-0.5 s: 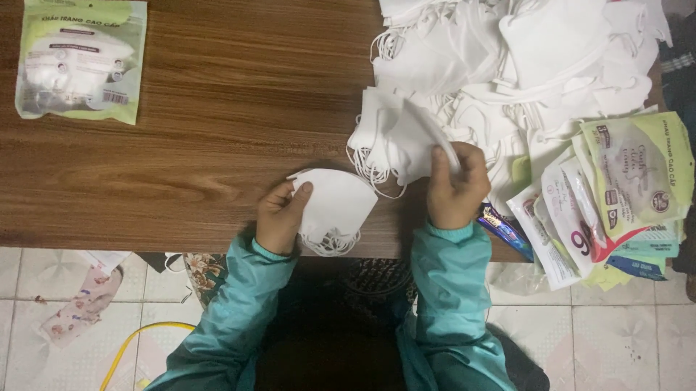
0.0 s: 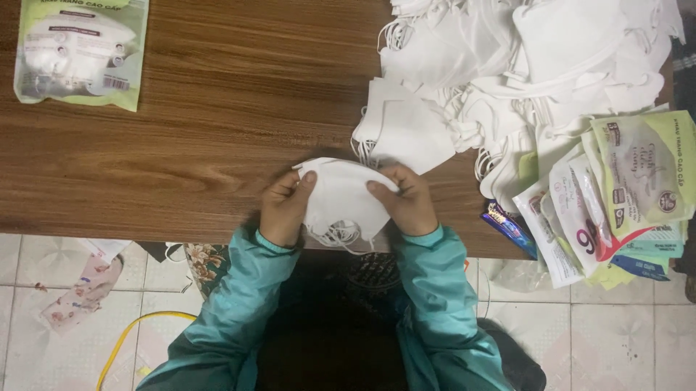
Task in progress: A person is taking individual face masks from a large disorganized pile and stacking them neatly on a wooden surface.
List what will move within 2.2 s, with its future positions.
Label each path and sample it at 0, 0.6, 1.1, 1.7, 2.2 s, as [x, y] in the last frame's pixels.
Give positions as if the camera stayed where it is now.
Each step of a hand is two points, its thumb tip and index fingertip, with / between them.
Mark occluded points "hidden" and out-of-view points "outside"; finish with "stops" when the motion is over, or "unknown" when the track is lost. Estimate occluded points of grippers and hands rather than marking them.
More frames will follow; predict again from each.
stack of white face masks: [335, 204] [334, 199] [333, 200] [319, 202] [334, 199]
white folded face mask: [413, 135] [413, 135] [411, 142] [358, 187] [338, 192]
right hand: [367, 184]/[373, 179] [398, 155]/[418, 140] [433, 148]/[442, 140] [387, 171]/[390, 168] [385, 157]/[394, 145]

